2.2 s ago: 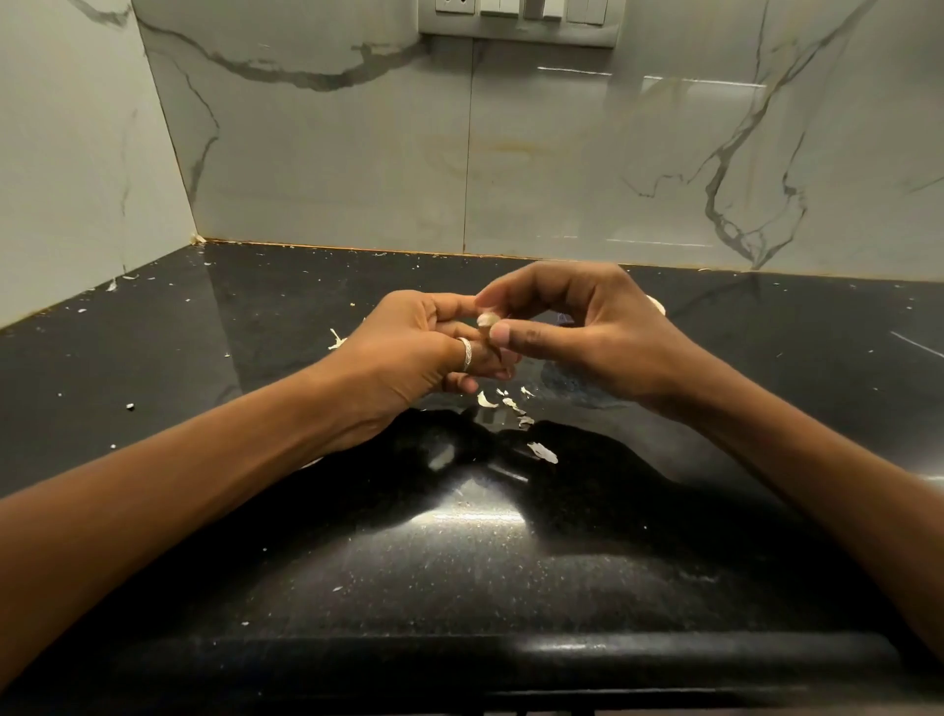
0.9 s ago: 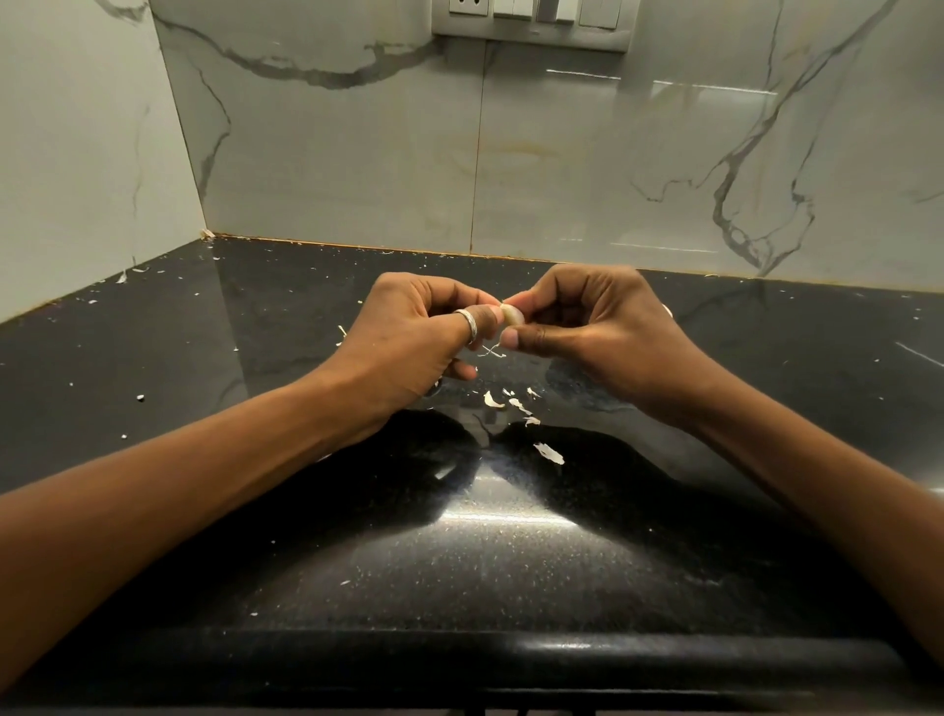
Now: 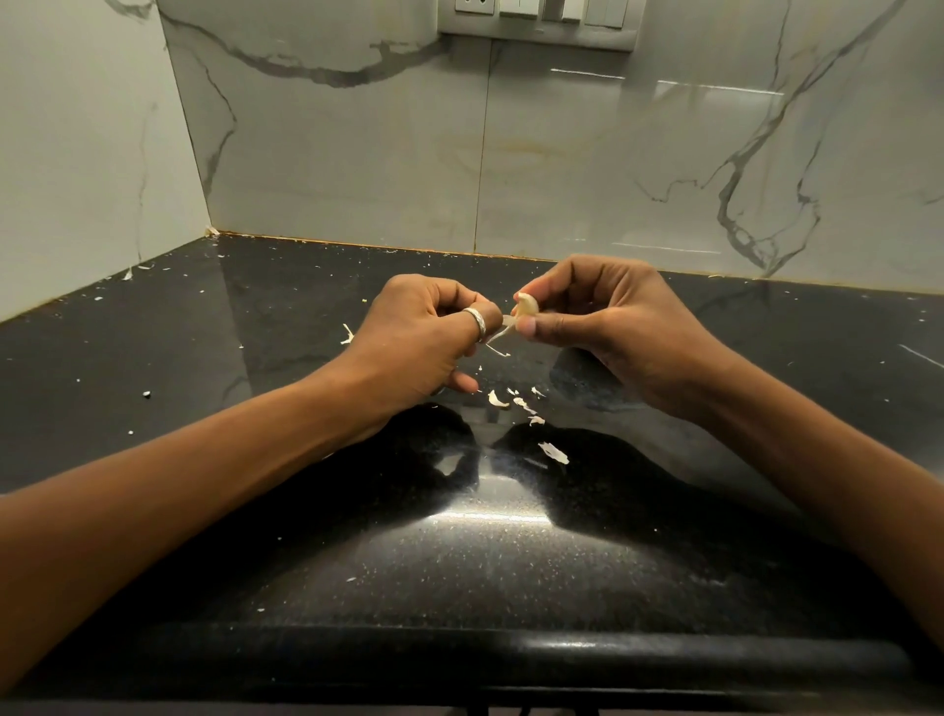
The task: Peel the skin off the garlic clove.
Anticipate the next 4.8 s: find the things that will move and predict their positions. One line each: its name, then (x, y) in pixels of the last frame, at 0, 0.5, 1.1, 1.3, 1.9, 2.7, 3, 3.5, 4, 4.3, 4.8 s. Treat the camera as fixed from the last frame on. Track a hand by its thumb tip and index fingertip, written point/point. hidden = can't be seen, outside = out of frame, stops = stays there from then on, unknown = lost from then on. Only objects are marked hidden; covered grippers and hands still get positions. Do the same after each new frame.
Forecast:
garlic clove: (525, 304) (541, 286) (567, 255) (563, 260) (542, 282) (518, 316) (524, 295) (519, 300) (506, 312) (507, 320) (506, 330)
left hand: (494, 315)/(500, 331) (493, 305)/(498, 324) (514, 341)/(521, 344) (514, 348)/(531, 358) (510, 299)/(503, 308) (510, 302)/(498, 310) (526, 318)/(516, 297) (511, 313)/(506, 297) (500, 298)/(513, 294) (502, 305)/(517, 310) (498, 313)/(511, 317)
right hand: (522, 337)/(523, 310) (535, 314)/(536, 290) (562, 277)/(565, 255) (557, 284)/(560, 264) (542, 301)/(535, 280) (522, 331)/(509, 315) (527, 310)/(521, 293) (527, 309)/(526, 304) (522, 316)/(515, 314) (527, 321)/(512, 327) (523, 333)/(511, 351)

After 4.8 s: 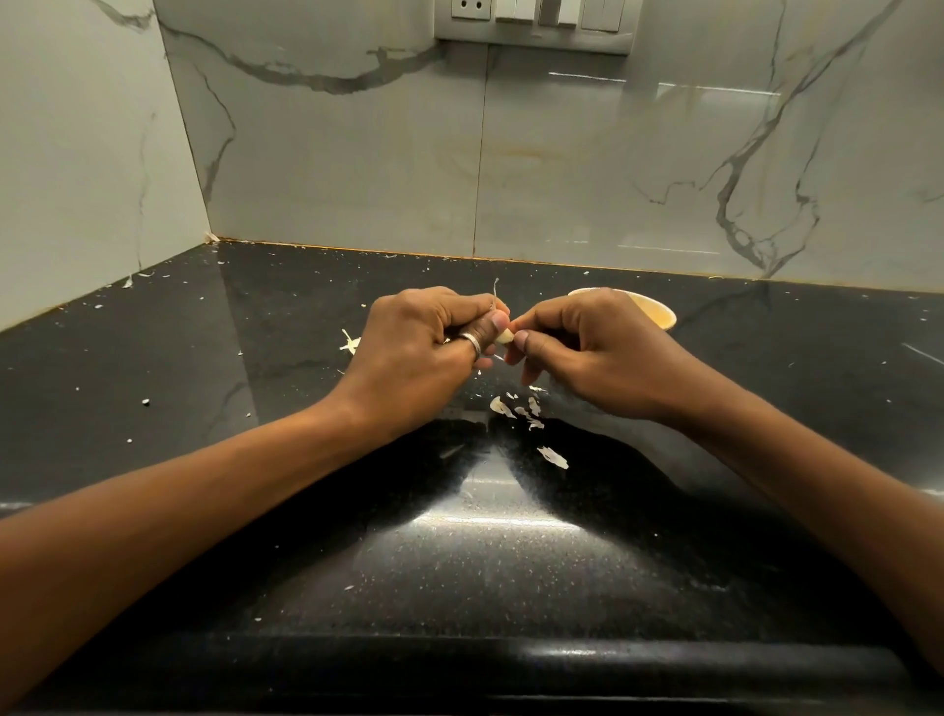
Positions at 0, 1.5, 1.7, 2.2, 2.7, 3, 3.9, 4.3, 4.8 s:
garlic clove: (504, 334) (509, 342) (510, 346) (512, 341) (514, 337) (515, 342) (511, 351) stops
left hand: (497, 317)/(510, 321) (501, 329)/(517, 320) (502, 332)/(523, 331) (501, 326)/(510, 325) (500, 331)/(505, 321) (505, 337)/(504, 331) (503, 344)/(502, 345) stops
right hand: (522, 337)/(510, 355) (511, 332)/(524, 364) (530, 322)/(533, 345) (546, 334)/(565, 354) (531, 345)/(531, 357) (527, 342)/(531, 362) (524, 349)/(528, 376) (518, 350)/(544, 382) (511, 342)/(538, 381)

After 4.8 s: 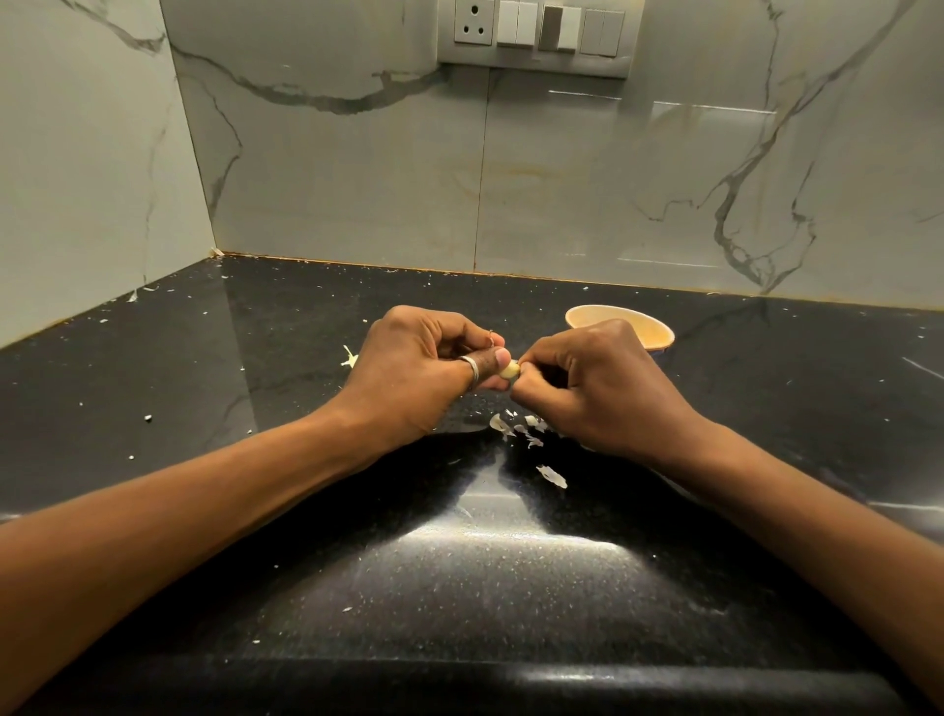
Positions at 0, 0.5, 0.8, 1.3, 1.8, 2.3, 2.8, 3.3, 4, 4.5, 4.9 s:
left hand: (502, 361)/(502, 358) (501, 357)/(504, 351) (493, 348)/(494, 343) (499, 351)/(500, 345) (500, 347)/(507, 325) (502, 349)/(512, 330) (500, 351)/(509, 340) (503, 356)/(515, 341) (502, 348)/(510, 335) (511, 352)/(517, 332) (513, 359)/(520, 334)
right hand: (510, 361)/(537, 400) (516, 351)/(529, 388) (517, 347)/(514, 377) (522, 349)/(518, 363) (526, 360)/(549, 382) (515, 355)/(523, 365) (517, 361)/(524, 361) (531, 342)/(540, 344) (549, 325)/(550, 326) (522, 342)/(525, 344) (540, 321)/(544, 324)

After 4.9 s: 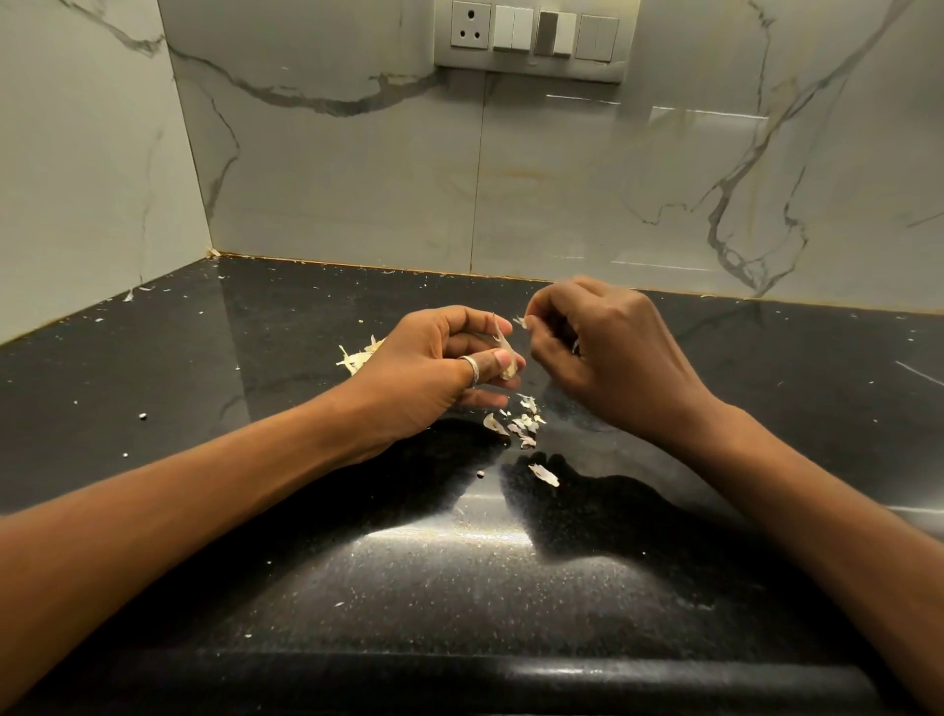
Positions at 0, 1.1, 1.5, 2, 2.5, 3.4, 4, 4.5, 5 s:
garlic clove: (509, 365) (501, 333) (501, 341) (509, 343) (513, 341) (531, 370) (503, 336) (503, 329) (514, 335)
left hand: (506, 359)/(514, 334) (488, 329)/(478, 320) (501, 348)/(498, 330) (506, 352)/(505, 335) (508, 352)/(514, 334) (509, 365)/(520, 351) (478, 330)/(489, 303) (474, 323)/(484, 301) (480, 338)/(497, 326)
right hand: (534, 322)/(537, 324) (521, 338)/(523, 345) (517, 344)/(518, 353) (521, 342)/(527, 357) (528, 331)/(534, 347) (549, 322)/(553, 336) (544, 342)/(555, 356) (542, 334)/(532, 331) (512, 350)/(509, 325)

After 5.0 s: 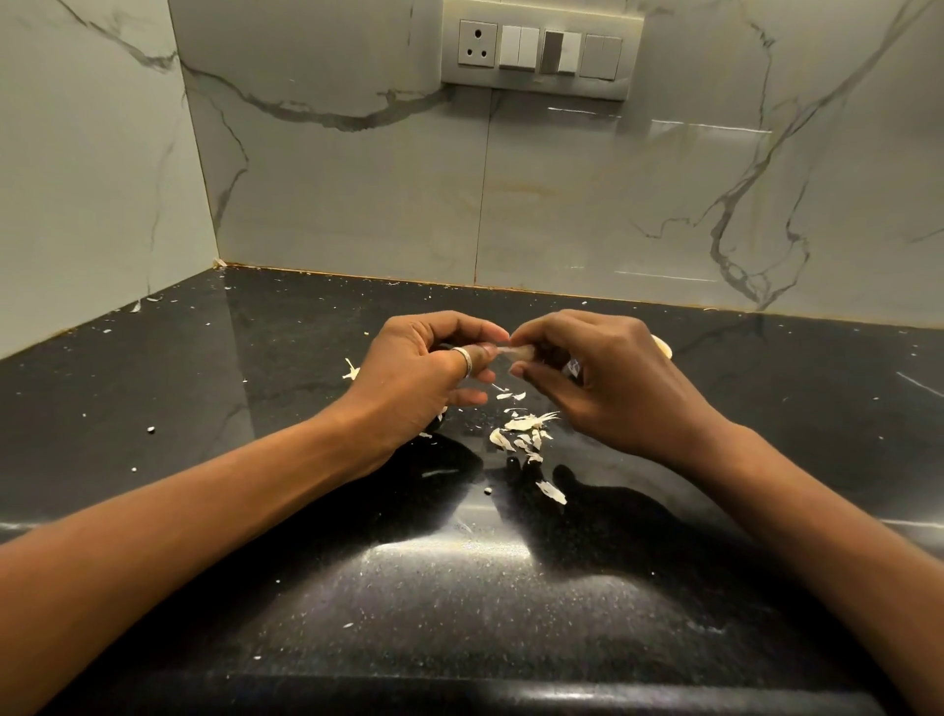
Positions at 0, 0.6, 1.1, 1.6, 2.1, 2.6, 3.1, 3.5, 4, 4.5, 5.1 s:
garlic clove: (521, 351) (517, 350) (517, 349) (520, 342) (514, 345) (512, 358) (514, 358) (502, 331) (473, 313) (495, 324) (509, 343)
left hand: (487, 354)/(504, 342) (509, 358)/(514, 351) (519, 366)/(521, 352) (513, 346)/(529, 335) (512, 357)/(522, 328) (508, 367)/(521, 344) (511, 366)/(523, 345) (504, 351)/(513, 338) (471, 312)/(489, 312) (486, 324)/(509, 318) (493, 345)/(529, 335)
right hand: (519, 367)/(516, 341) (536, 340)/(520, 337) (533, 337)/(522, 346) (535, 336)/(527, 343) (526, 344)/(521, 344) (527, 350)/(521, 358) (524, 346)/(518, 361) (526, 343)/(523, 361) (533, 349)/(539, 361) (535, 349)/(534, 350) (524, 344)/(518, 332)

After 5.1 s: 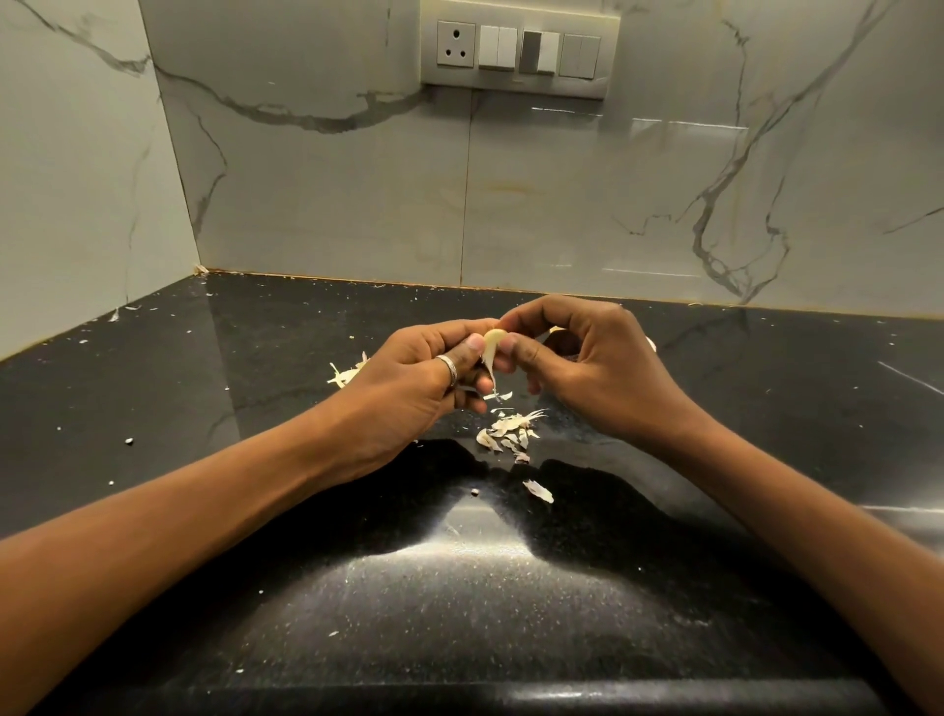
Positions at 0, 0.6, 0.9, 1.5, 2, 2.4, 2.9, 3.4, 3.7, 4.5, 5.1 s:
left hand: (477, 344)/(512, 334) (496, 360)/(494, 325) (495, 362)/(485, 322) (500, 363)/(502, 338) (494, 366)/(494, 339) (494, 365)/(499, 346) (494, 363)/(506, 340) (485, 349)/(495, 326) (490, 355)/(504, 326) (497, 372)/(521, 340) (500, 370)/(519, 350)
right hand: (508, 343)/(502, 331) (501, 351)/(501, 344) (508, 359)/(508, 339) (507, 337)/(501, 343) (507, 350)/(501, 359) (508, 351)/(503, 366) (504, 352)/(508, 368) (522, 336)/(523, 350) (514, 339)/(507, 330) (507, 359)/(514, 350) (513, 364)/(512, 358)

